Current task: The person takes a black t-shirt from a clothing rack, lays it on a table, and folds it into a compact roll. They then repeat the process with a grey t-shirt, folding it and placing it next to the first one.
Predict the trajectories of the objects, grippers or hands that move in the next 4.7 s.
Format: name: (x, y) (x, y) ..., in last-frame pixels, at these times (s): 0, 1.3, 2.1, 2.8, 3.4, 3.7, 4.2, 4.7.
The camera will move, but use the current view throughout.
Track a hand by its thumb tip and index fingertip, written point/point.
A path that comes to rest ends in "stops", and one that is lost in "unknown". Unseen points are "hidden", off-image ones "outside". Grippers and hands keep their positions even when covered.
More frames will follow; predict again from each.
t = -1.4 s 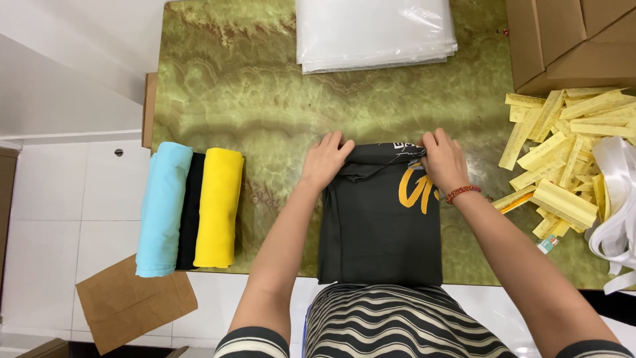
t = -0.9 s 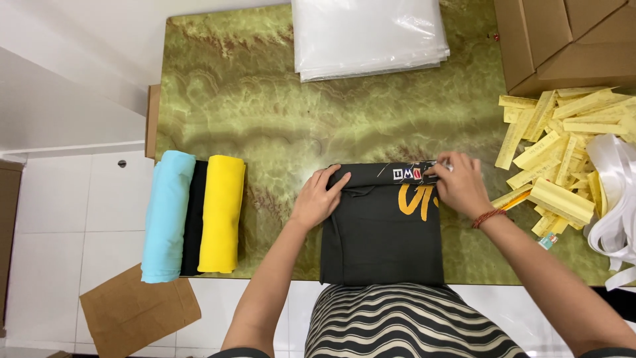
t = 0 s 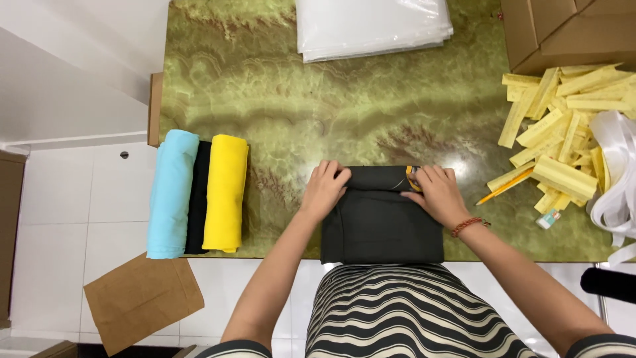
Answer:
black printed t-shirt: (382, 211) (372, 204) (368, 198) (375, 196) (373, 203) (372, 211) (378, 207) (364, 194)
left hand: (343, 188)/(343, 179) (332, 163)/(336, 159) (322, 161)/(325, 134) (327, 176)/(327, 166) (330, 191)/(331, 165) (334, 201)/(331, 177) (333, 203)/(330, 185) (361, 185)/(348, 162)
right hand: (406, 194)/(415, 180) (379, 166)/(388, 152) (389, 151)/(392, 132) (395, 152)/(399, 133) (392, 174)/(386, 155) (383, 197)/(386, 171) (378, 181)/(380, 163) (376, 192)/(375, 173)

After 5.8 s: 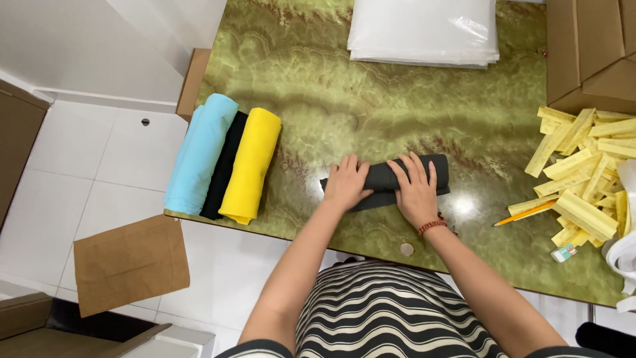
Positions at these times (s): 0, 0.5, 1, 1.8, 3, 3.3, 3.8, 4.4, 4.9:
black printed t-shirt: (384, 179) (393, 192) (381, 185) (260, 153) (229, 155) (229, 155) hidden hidden hidden
left hand: (370, 193)/(365, 166) (380, 210)/(377, 182) (357, 210)/(349, 179) (240, 203)/(204, 189) (269, 176)/(265, 168) (346, 163)/(345, 147) (618, 244)/(635, 234) unknown
right hand: (398, 185)/(389, 161) (409, 199)/(415, 166) (411, 187)/(418, 162) (294, 127)/(281, 92) (333, 119)/(331, 101) (418, 127)/(417, 111) outside unknown

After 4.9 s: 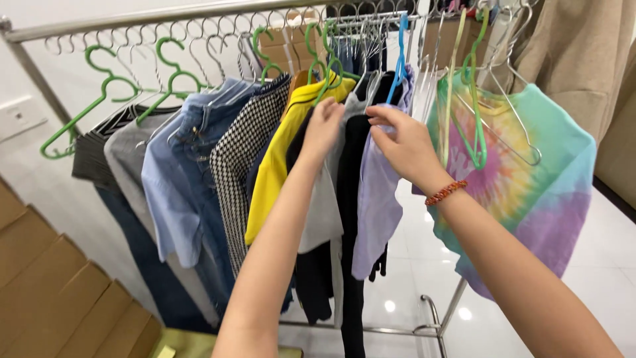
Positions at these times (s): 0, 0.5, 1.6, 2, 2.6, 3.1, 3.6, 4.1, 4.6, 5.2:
grey t-shirt: (324, 194) (342, 202) (338, 222) (333, 233) (335, 240) (339, 238) (343, 244) (370, 270) (422, 347) outside
silver metal hanger: (361, 82) (363, 78) (340, 112) (335, 84) hidden hidden (333, 111) (333, 111) hidden hidden
left hand: (344, 105)/(334, 98) (367, 117)/(356, 117) (343, 166)/(334, 171) (342, 159)/(339, 156) (346, 174)/(338, 175) (340, 165)/(338, 164) (346, 176)/(342, 172) (369, 210)/(365, 212) (396, 299)/(389, 290) outside
right hand: (374, 131)/(366, 110) (354, 96)/(357, 94) (344, 76)/(347, 94) (311, 100)/(309, 77) (306, 69)/(287, 66) (315, 114)/(318, 87) (337, 140)/(337, 124) (379, 229)/(387, 218) (410, 285)/(407, 281) (425, 293)/(420, 295)

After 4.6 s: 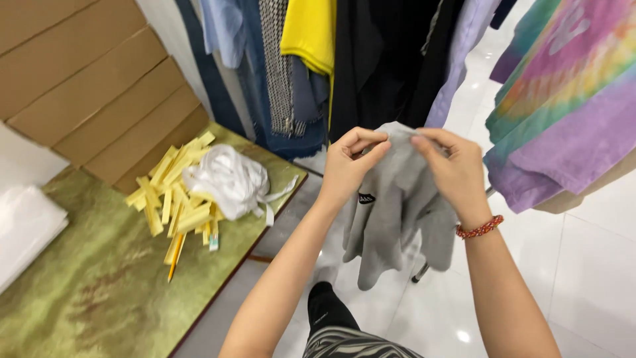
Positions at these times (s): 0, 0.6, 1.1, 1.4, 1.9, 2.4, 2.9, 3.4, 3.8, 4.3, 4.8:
grey t-shirt: (399, 204) (399, 232) (411, 214) (408, 238) (444, 265) (418, 264) (409, 277) (425, 282) (427, 283) (437, 289) (449, 270)
left hand: (390, 145)/(387, 134) (338, 249)/(350, 227) (327, 205)/(335, 203) (313, 189)/(315, 187) (354, 186)/(354, 184) (410, 212)/(410, 215) (436, 227)/(439, 223) (444, 245)/(445, 225) (448, 241)/(460, 233) (418, 243)/(432, 238) (398, 261)/(399, 247)
right hand: (412, 138)/(412, 134) (422, 148)/(415, 149) (469, 140)/(463, 143) (471, 198)/(467, 200) (549, 229)/(549, 244) (457, 231)/(449, 229) (442, 238)/(436, 232) (445, 245)/(434, 239) (456, 241)/(459, 219) (442, 233)/(450, 226) (462, 224)/(472, 216)

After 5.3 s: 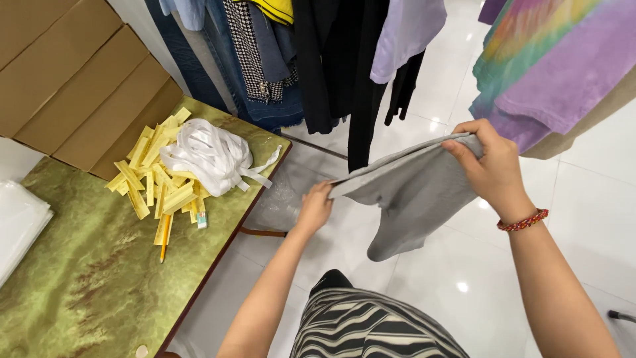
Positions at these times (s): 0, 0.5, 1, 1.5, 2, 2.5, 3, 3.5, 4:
grey t-shirt: (417, 194) (399, 168) (362, 156) (306, 249) (204, 353) outside (50, 327) (91, 305) (99, 297)
left hand: (329, 200)/(337, 185) (323, 188)/(319, 183) (318, 208)/(313, 210) (251, 334)/(247, 339) outside outside outside outside outside
right hand: (447, 143)/(457, 136) (444, 123)/(449, 122) (397, 93)/(398, 93) (284, 199)/(284, 196) (163, 307)/(161, 307) outside outside (14, 232)/(10, 233) (54, 238)/(46, 234)

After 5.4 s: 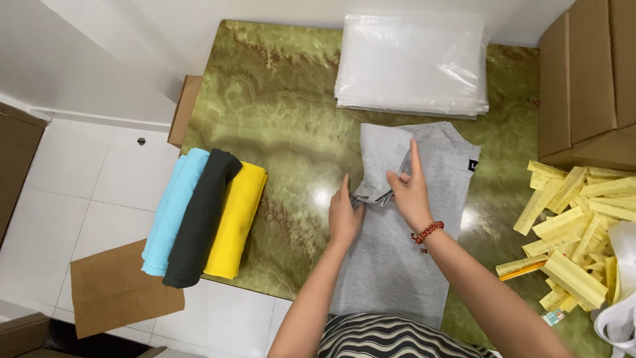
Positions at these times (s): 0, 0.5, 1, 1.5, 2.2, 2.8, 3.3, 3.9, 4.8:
grey t-shirt: (397, 229) (394, 224) (397, 221) (401, 223) (398, 231) (394, 236) (392, 239) (389, 243) (388, 250)
left hand: (363, 205)/(345, 175) (343, 201)/(345, 189) (352, 172)/(354, 168) (388, 142)/(386, 127) (395, 151)/(387, 145) (394, 152)/(397, 149) (388, 163)/(391, 157) (377, 178)/(376, 178) (362, 191)/(367, 186)
right hand: (393, 174)/(416, 146) (409, 225)/(411, 201) (474, 164)/(482, 155) (473, 146)/(477, 143) (453, 170)/(462, 158) (453, 183)/(455, 181) (450, 182)/(450, 171) (455, 204)/(455, 196) (450, 218)/(452, 211)

